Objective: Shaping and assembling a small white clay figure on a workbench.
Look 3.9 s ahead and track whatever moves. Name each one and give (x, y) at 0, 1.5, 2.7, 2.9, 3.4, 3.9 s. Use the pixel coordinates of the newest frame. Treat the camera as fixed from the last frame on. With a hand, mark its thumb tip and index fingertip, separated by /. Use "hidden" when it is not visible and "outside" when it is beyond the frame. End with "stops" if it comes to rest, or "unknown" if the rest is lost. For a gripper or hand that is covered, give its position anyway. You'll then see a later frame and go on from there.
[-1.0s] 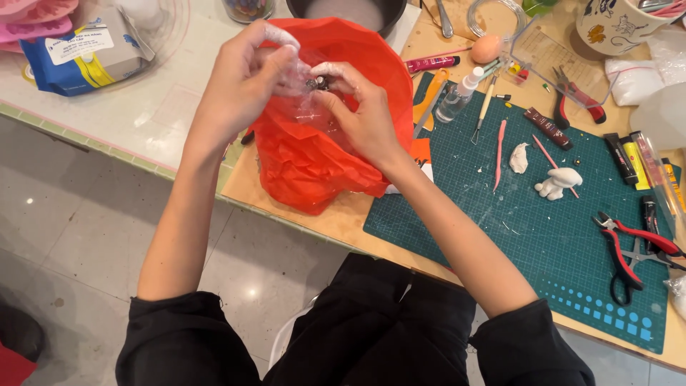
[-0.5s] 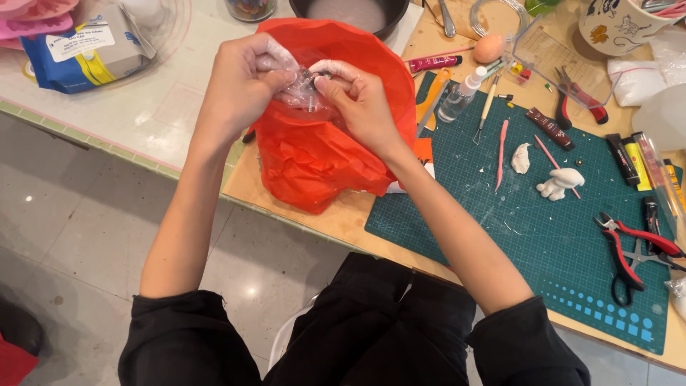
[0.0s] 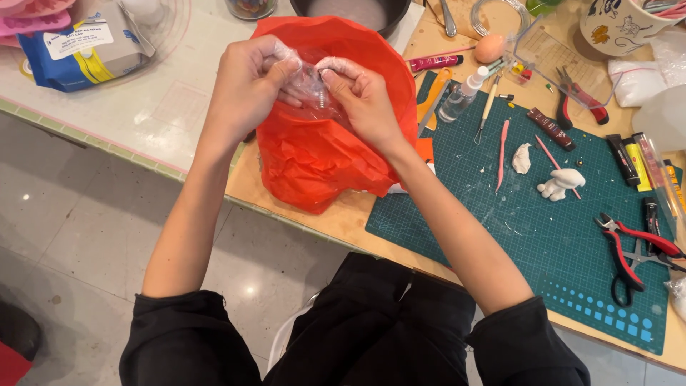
small clear plastic bag of metal parts: (312, 89) (652, 169) (661, 187) (668, 188) (642, 187) (641, 184)
left hand: (294, 60)/(298, 67) (635, 147)/(630, 148) (617, 176)/(633, 174) (620, 178)/(646, 177) (624, 176)/(652, 157) (602, 183)/(633, 172)
right hand: (326, 74)/(314, 70) (680, 181)/(662, 171) outside/(677, 184) outside (661, 186)/(659, 181) (643, 190)/(648, 179)

